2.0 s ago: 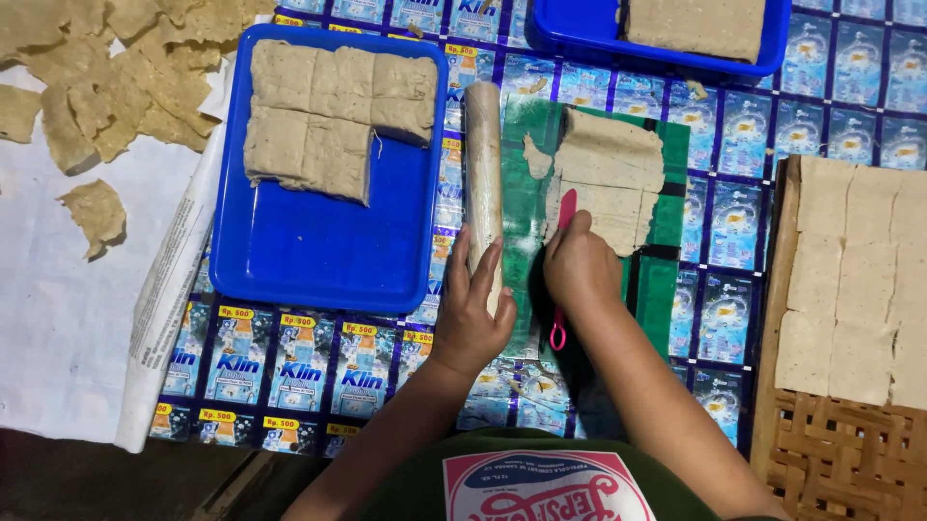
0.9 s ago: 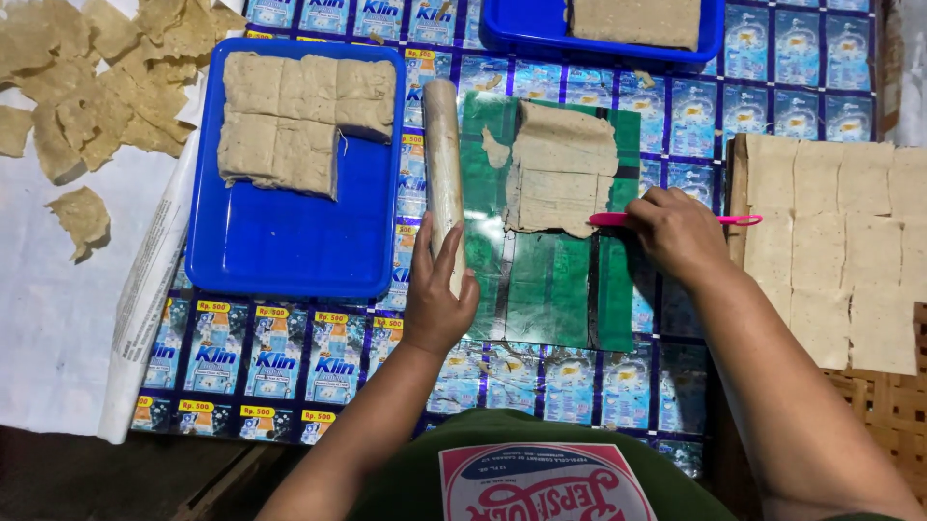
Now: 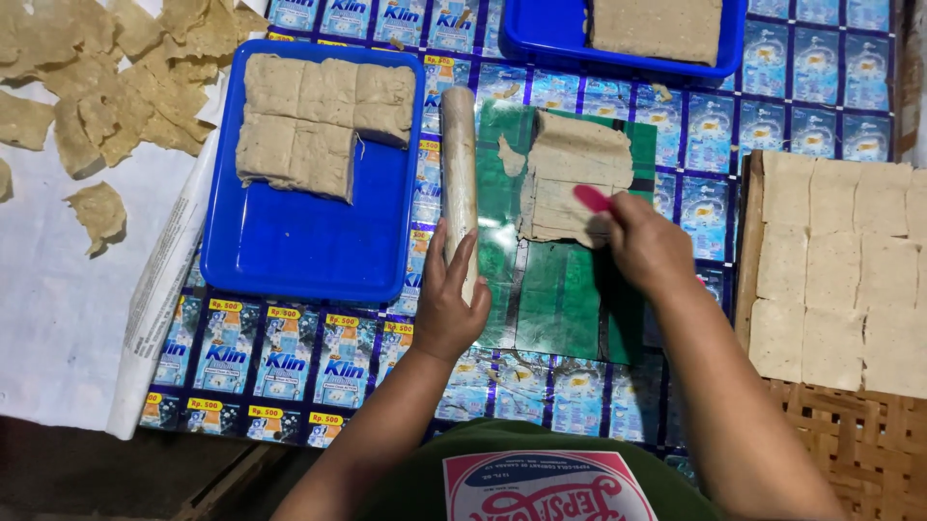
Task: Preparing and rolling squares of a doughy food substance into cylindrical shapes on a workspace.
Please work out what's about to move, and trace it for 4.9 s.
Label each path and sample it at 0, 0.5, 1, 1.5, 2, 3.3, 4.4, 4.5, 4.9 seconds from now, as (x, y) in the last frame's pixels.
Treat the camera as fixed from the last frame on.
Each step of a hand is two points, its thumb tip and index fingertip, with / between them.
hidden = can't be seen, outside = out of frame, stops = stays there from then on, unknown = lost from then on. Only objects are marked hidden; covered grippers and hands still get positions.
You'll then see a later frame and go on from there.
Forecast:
pink plastic spatula: (605, 208) (664, 260) (650, 199) (681, 242) (651, 240) (644, 230) (617, 244) stops
plastic-wrapped rolling pin: (461, 195) (453, 196) (456, 194) (455, 195) (453, 192) (425, 204) stops
thin dough square: (566, 208) (566, 208) (566, 208) (566, 208) (566, 208) (588, 198) (629, 275) (660, 300) outside
left hand: (479, 279)/(476, 232) (479, 281)/(476, 232) (479, 279)/(478, 232) (480, 278)/(479, 231) (480, 275)/(479, 226) (612, 247)/(596, 198) (636, 244)/(625, 243) (670, 267)/(654, 280) (726, 334)/(721, 327)
right hand: (601, 221)/(608, 213) (638, 264)/(632, 241) (662, 217)/(662, 205) (681, 252)/(676, 233) (657, 247)/(670, 265) (663, 232)/(647, 226) (719, 295)/(700, 274) (757, 323)/(741, 302) outside

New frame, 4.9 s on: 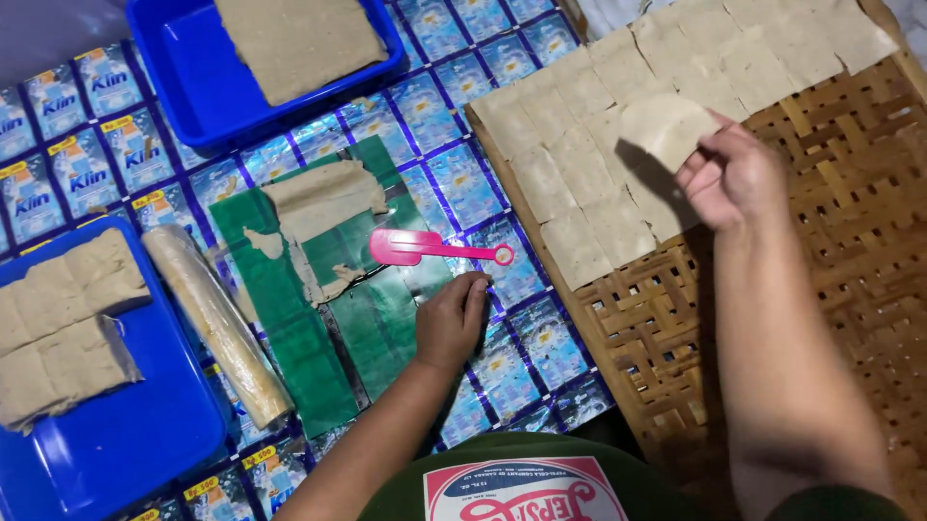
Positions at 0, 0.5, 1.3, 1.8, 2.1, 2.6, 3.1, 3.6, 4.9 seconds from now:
pink plastic spatula: (435, 250) (435, 250) (435, 250) (435, 250) (456, 243) (455, 222) (403, 203) (386, 218) (356, 264)
flattened dough sheet: (323, 200) (323, 200) (323, 200) (323, 200) (323, 200) (323, 200) (323, 200) (294, 230) (278, 235)
thin dough square: (668, 129) (718, 160) (718, 172) (715, 184) (715, 184) (715, 184) (715, 184) (715, 184) hidden
left hand: (481, 286)/(483, 280) (488, 282)/(493, 277) (487, 280)/(493, 275) (484, 281)/(492, 278) (421, 298)/(426, 287) (345, 342)/(291, 322) (341, 345)/(289, 323) (316, 353)/(265, 327) (310, 353)/(249, 331)
right hand: (713, 133)/(704, 106) (755, 180)/(755, 160) (750, 188)/(750, 166) (773, 210)/(784, 189) (501, 255)/(489, 236) (449, 251)/(460, 249) (383, 244)/(380, 229) (372, 276)/(357, 236) (367, 302)/(333, 278)

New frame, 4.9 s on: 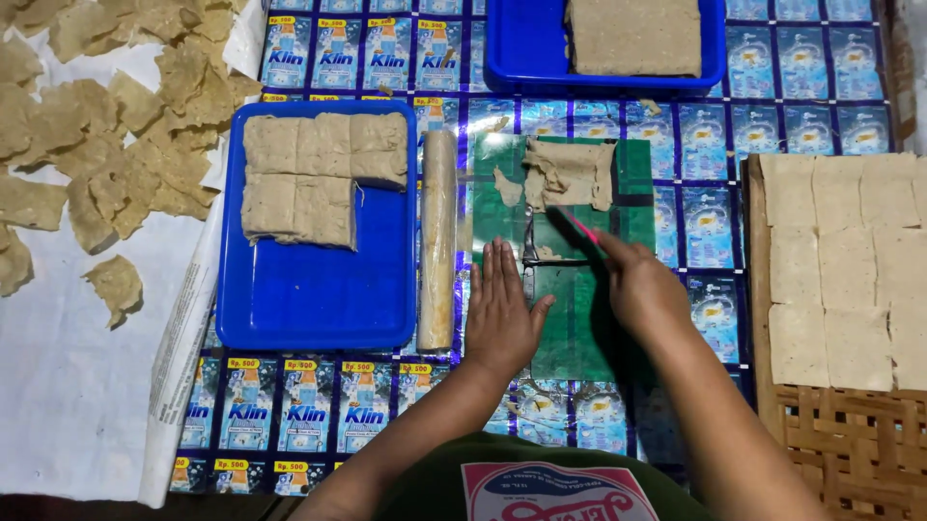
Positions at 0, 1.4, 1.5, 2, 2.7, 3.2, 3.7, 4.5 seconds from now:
pink plastic spatula: (587, 232) (588, 167) (611, 179) (625, 196) (694, 193) (697, 200) stops
plastic-wrapped rolling pin: (436, 239) (436, 239) (436, 239) (436, 239) (436, 239) (436, 239) (436, 239) (457, 236)
flattened dough sheet: (568, 175) (565, 176) (559, 176) (568, 172) (568, 172) (569, 162) (572, 167) (585, 163)
left hand: (552, 293)/(507, 246) (546, 146)/(522, 111) (520, 149)/(500, 115) (527, 145)/(509, 116) (523, 141)/(525, 109) (556, 162)/(555, 145) (568, 196)/(567, 140) (458, 301)/(434, 250)
right hand: (615, 274)/(592, 236) (587, 207)/(593, 175) (604, 216)/(610, 188) (625, 223)/(624, 194) (692, 227)/(719, 194) (582, 152)/(581, 144) (554, 198)/(567, 149) (599, 239)/(592, 208)

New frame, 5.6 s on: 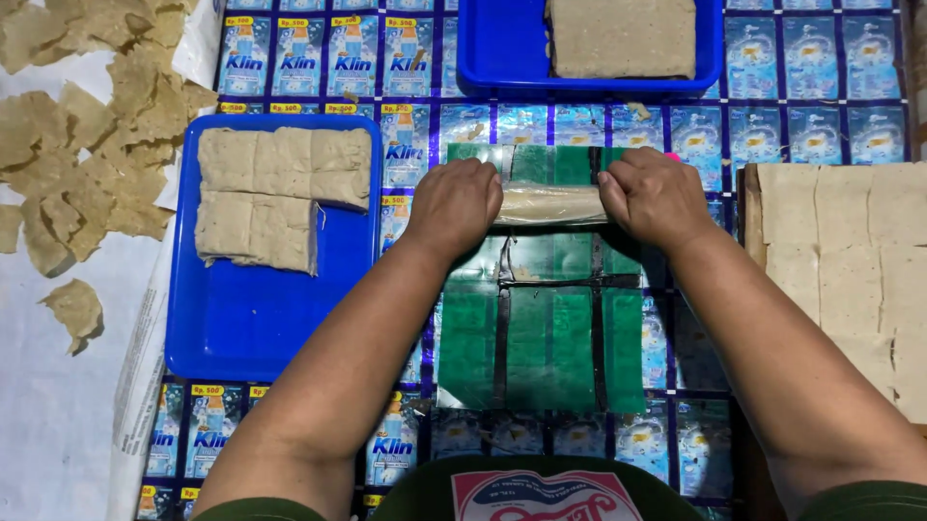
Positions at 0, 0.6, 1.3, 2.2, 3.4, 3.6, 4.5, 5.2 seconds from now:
plastic-wrapped rolling pin: (550, 205) (542, 207) (539, 222) (527, 230) (542, 206) (540, 211) (541, 275) (535, 199)
left hand: (502, 179)/(485, 186) (495, 177)/(482, 188) (487, 205)/(483, 175) (473, 203)/(467, 165) (487, 138)/(462, 96) (484, 161)/(463, 111) (494, 266)/(481, 227) (479, 127)/(448, 92)
right hand: (601, 175)/(623, 189) (596, 182)/(611, 187) (587, 204)/(604, 155) (573, 205)/(591, 156) (578, 139)/(600, 91) (575, 149)/(607, 100) (580, 267)/(608, 219) (584, 117)/(589, 87)

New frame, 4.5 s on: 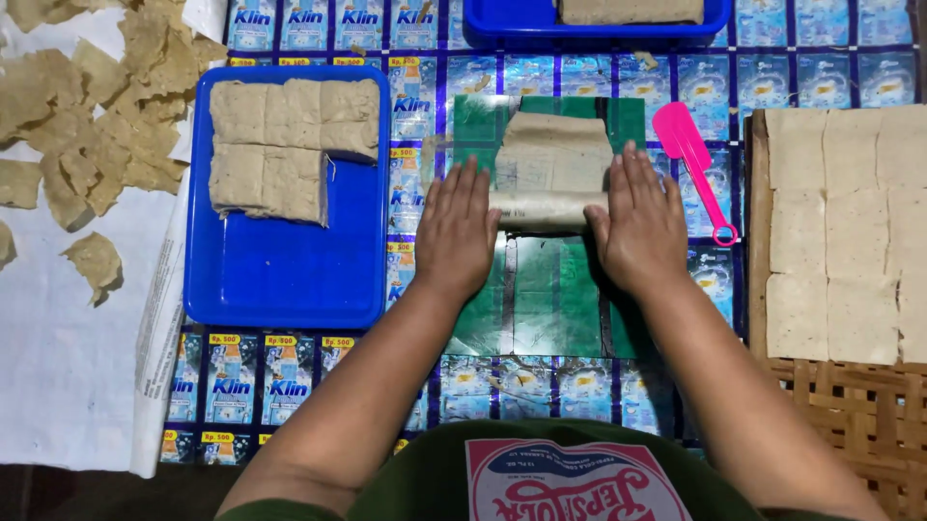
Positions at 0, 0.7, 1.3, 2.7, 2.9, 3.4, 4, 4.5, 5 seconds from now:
pink plastic spatula: (695, 169) (695, 169) (701, 149) (621, 232) (619, 216) (613, 171) (538, 251) (533, 234) (540, 194)
plastic-wrapped rolling pin: (547, 211) (543, 142) (518, 161) (476, 159) (477, 159) (475, 157) (469, 166) stops
left hand: (499, 211)/(485, 170) (483, 64)/(451, 28) (491, 238)/(453, 197) (478, 234)/(454, 202) (478, 233)/(454, 201) (478, 234)/(453, 203) (475, 239)/(450, 209) stops
right hand: (588, 210)/(618, 160) (594, 49)/(599, 16) (704, 179)/(712, 179) (615, 260)/(627, 263) (614, 242)/(625, 245) (609, 193)/(621, 198) (533, 279)/(544, 279) (530, 262)/(541, 261) (540, 212)/(553, 211)

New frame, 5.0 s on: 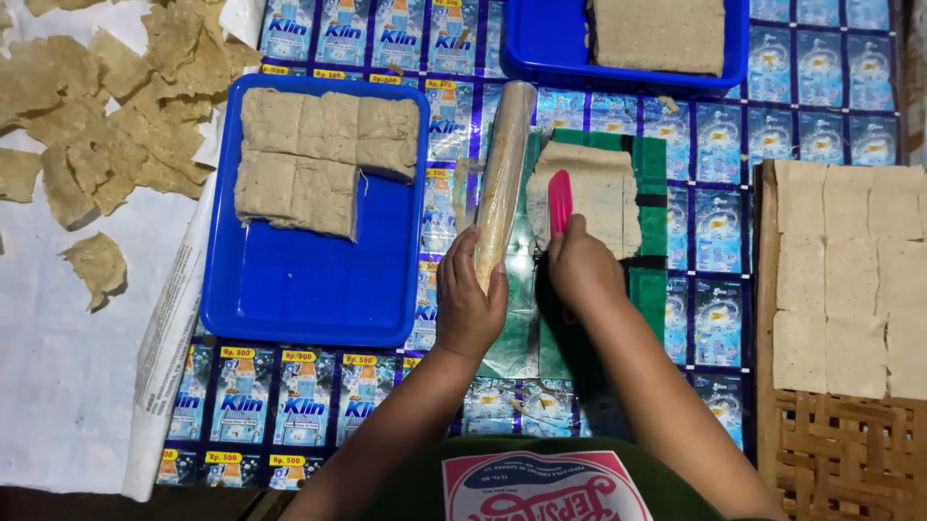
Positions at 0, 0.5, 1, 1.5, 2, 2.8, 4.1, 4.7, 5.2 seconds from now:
pink plastic spatula: (562, 221) (730, 222) (703, 196) (655, 191) (641, 196) (684, 247) (687, 235) (647, 295) (662, 285)
plastic-wrapped rolling pin: (501, 190) (510, 191) (513, 195) (513, 193) (511, 195) (514, 195) stops
right hand: (560, 239)/(570, 238) (714, 219)/(720, 221) (692, 196)/(696, 201) (650, 196)/(647, 198) (630, 209)/(633, 204) (672, 251)/(677, 252) (682, 239)/(669, 222) (659, 306)/(653, 316) (663, 305)/(664, 308)

